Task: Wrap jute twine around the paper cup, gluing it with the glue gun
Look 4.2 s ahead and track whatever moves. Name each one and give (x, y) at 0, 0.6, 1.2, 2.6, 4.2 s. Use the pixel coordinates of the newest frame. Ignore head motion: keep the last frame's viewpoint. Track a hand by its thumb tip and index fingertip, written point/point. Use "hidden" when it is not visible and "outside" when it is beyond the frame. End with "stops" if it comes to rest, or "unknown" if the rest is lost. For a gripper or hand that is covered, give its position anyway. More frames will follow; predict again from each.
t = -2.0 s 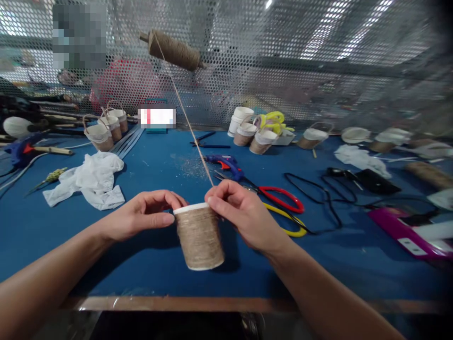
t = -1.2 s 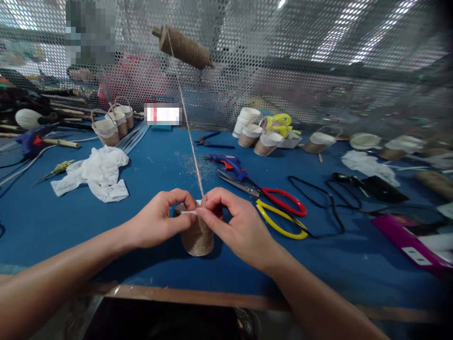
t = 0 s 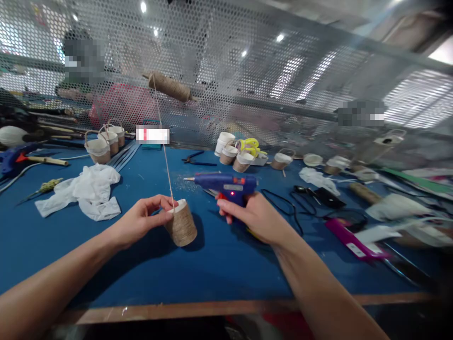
blue hot glue gun: (230, 187) (224, 218) (223, 217) (224, 222) (228, 208)
right hand: (217, 199)/(217, 199) (210, 227)/(210, 225) (210, 222)/(211, 232) (210, 222)/(207, 235) (213, 219)/(213, 220)

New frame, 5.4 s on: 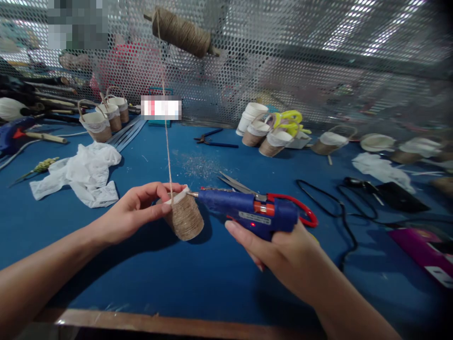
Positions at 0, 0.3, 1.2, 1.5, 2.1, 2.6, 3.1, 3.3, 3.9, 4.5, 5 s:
blue hot glue gun: (251, 211) (252, 221) (251, 210) (251, 207) (250, 206) (250, 206) (252, 208) (252, 209) (252, 212) stops
right hand: (229, 223)/(237, 236) (227, 232)/(237, 255) unknown

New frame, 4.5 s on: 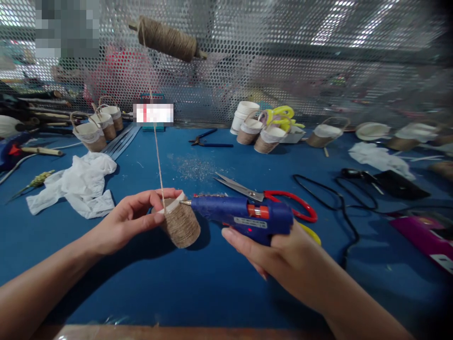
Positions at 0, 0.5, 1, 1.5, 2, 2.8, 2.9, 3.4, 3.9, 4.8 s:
twine-wrapped paper cup: (181, 222) (182, 222) (181, 223) (181, 224) (179, 224) (168, 213) (163, 207) (160, 212) (161, 222) (151, 304)
blue hot glue gun: (247, 215) (247, 213) (240, 204) (245, 209) (246, 220) (249, 173) (248, 157) (228, 157) (228, 159) (227, 165)
jute twine strand: (155, 130) (155, 130) (155, 130) (155, 130) (155, 130) (155, 130) (155, 130) (155, 130) (157, 116) (161, 155)
left hand: (165, 212)/(160, 220) (165, 213)/(161, 219) (165, 214)/(160, 219) (165, 211)/(160, 219) (166, 211)/(161, 218) (162, 199)/(155, 205) (159, 195)/(150, 200) (159, 197)/(149, 201) (162, 205)/(150, 207) (158, 277)/(152, 268)
right hand: (226, 228)/(234, 241) (225, 228)/(232, 232) (221, 218)/(234, 228) (222, 222)/(235, 230) (222, 237)/(223, 235) (232, 181)/(231, 191) (232, 168)/(232, 175) (224, 156)/(225, 155) (146, 104)/(143, 114) (219, 227)/(211, 230)

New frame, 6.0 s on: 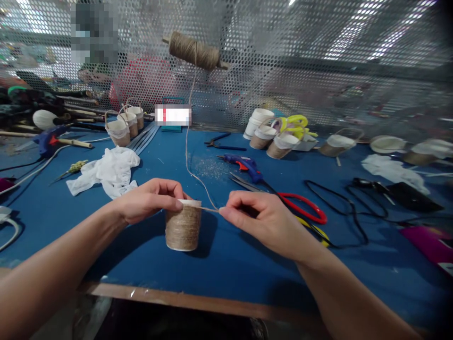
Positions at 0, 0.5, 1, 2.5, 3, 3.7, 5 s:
twine-wrapped paper cup: (183, 226) (189, 234) (193, 237) (202, 223) (200, 225) (201, 227) (200, 220)
jute twine strand: (187, 151) (192, 149) (192, 148) (198, 145) (196, 143) (196, 145) (189, 137)
left hand: (184, 207)/(179, 205) (183, 211)/(179, 210) (181, 209)/(177, 210) (211, 220)/(210, 215) (203, 210)/(198, 214) (206, 213)/(202, 214) (197, 200)/(189, 204)
right hand: (218, 208)/(232, 222) (213, 208)/(225, 221) (213, 208)/(205, 205) (217, 211)/(214, 220) (215, 207)/(208, 203) (214, 208)/(210, 212) (251, 160)/(249, 157)

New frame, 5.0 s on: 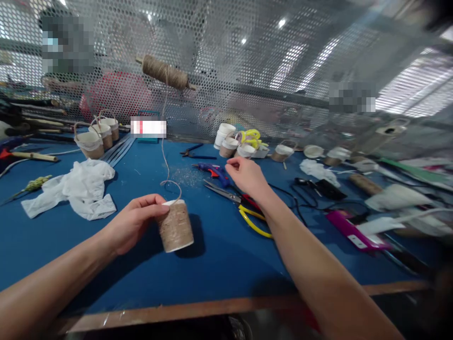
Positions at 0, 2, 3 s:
twine-wrapped paper cup: (176, 227) (177, 213) (178, 214)

